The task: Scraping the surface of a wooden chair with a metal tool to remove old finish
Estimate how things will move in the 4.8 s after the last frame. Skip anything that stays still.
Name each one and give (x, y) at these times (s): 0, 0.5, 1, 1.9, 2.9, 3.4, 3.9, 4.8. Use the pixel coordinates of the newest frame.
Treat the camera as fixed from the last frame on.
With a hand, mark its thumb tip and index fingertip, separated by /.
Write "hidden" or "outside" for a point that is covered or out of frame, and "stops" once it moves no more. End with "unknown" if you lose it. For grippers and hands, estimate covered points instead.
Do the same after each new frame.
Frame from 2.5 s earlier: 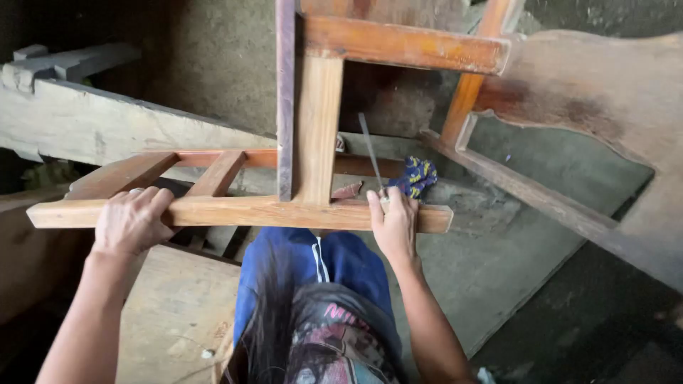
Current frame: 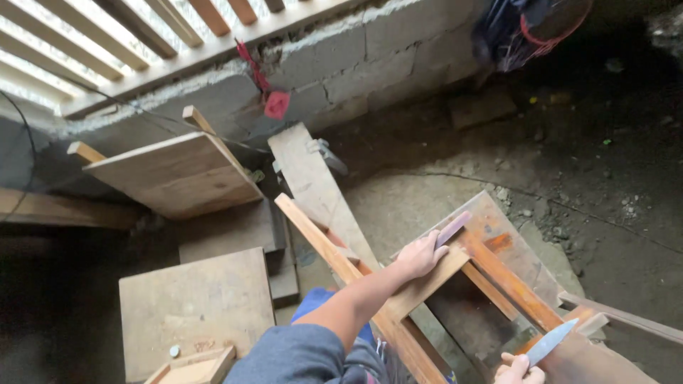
small wooden chair: (427, 288) (321, 189) (326, 190) (340, 186) (347, 193) (349, 187) (354, 185) (348, 179)
knife with wooden handle: (537, 354) (434, 131) (419, 125) (441, 124) (446, 121) (442, 117) (442, 113) (454, 108)
left hand: (447, 250)/(439, 238) (329, 168)/(288, 154) (341, 171)/(290, 148) (356, 169)/(305, 148) (371, 135)/(370, 117) (366, 132)/(369, 123) stops
right hand: (538, 353)/(519, 362) (432, 138)/(421, 142) (420, 131)/(416, 137) (439, 130)/(443, 138) (446, 128)/(446, 137) (441, 127)/(442, 136) (438, 123)/(444, 132) (454, 115)/(459, 126)

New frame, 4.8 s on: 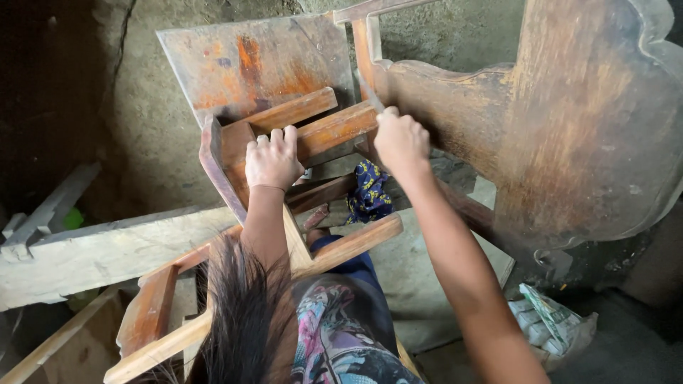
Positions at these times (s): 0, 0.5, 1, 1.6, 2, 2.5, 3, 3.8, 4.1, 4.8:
knife with wooden handle: (379, 107) (382, 113) (395, 110) (374, 126) (383, 121) (381, 123) (385, 127) (418, 137) (405, 135) (397, 145)
right hand: (379, 118)/(389, 125) (381, 125)/(390, 132) (395, 123)/(394, 133) (370, 134)/(377, 146) (377, 131)/(381, 143) (379, 135)/(376, 149) (380, 139)/(381, 149) (415, 137)/(403, 141) (407, 130)/(390, 137) (388, 123)/(388, 137)

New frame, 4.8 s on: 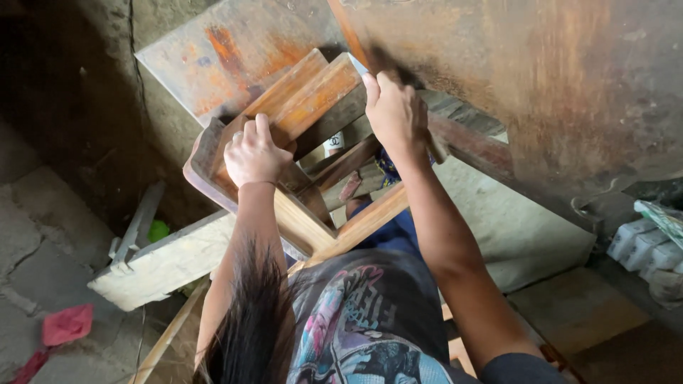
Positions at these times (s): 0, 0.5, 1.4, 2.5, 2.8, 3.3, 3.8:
knife with wooden handle: (386, 98) (381, 112) (379, 115) (377, 95) (374, 97) (379, 107) (377, 119)
right hand: (365, 76)/(375, 91) (354, 90)/(370, 105) (351, 95)/(362, 110) (353, 73)/(369, 88) (347, 80)/(365, 91) (358, 89)/(372, 101) (349, 102)/(365, 112)

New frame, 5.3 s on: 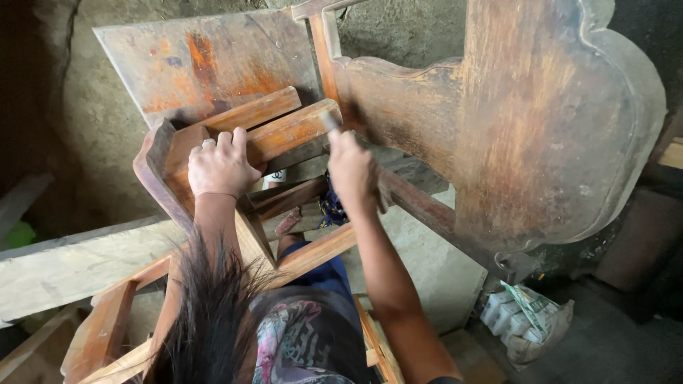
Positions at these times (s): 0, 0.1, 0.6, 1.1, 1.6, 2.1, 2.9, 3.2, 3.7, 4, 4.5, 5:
knife with wooden handle: (352, 158) (352, 153) (351, 150) (345, 149) (358, 151) (345, 155) (334, 165) (354, 159) (348, 162) (334, 165) (351, 155) (368, 157)
right hand: (328, 140)/(334, 150) (340, 131)/(340, 144) (336, 129)/(342, 143) (325, 127)/(335, 140) (353, 124)/(349, 131) (341, 135)/(344, 115) (318, 146)/(317, 127) (343, 146)/(344, 126) (331, 143)/(332, 122) (320, 150)/(318, 132) (341, 142)/(336, 122) (348, 124)/(354, 132)

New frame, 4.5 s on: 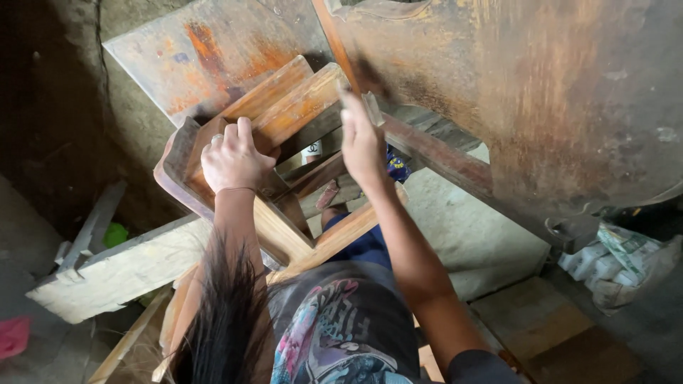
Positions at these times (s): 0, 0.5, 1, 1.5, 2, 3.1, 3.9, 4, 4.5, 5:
knife with wooden handle: (360, 126) (384, 123) (374, 129) (365, 134) (359, 137) (369, 122) (378, 131) (378, 130) (369, 139) (382, 131)
right hand: (346, 112)/(336, 90) (353, 89)/(364, 97) (348, 96)/(359, 107) (327, 102)/(340, 111) (329, 107)/(340, 123) (344, 89)/(348, 105) (348, 96)/(359, 107) (353, 92)/(362, 103) (334, 105)/(346, 117) (354, 94)/(362, 106)

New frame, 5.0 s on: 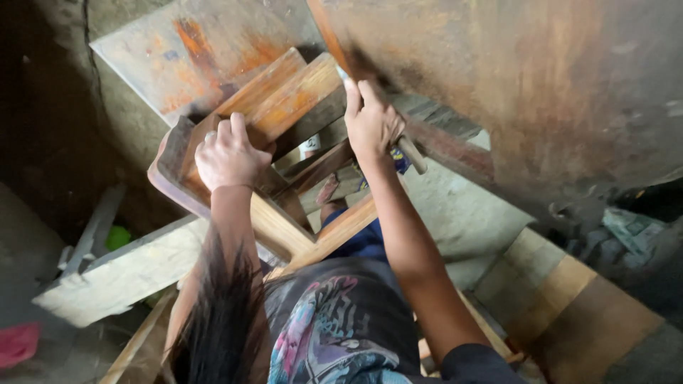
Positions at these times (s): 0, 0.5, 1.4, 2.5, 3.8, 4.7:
knife with wooden handle: (379, 119) (372, 120) (372, 122) (370, 130) (351, 129) (344, 141)
right hand: (349, 82)/(358, 95) (333, 90)/(346, 104) (333, 84)/(342, 95) (324, 101)/(336, 113) (343, 103)/(346, 86) (332, 112)/(331, 102)

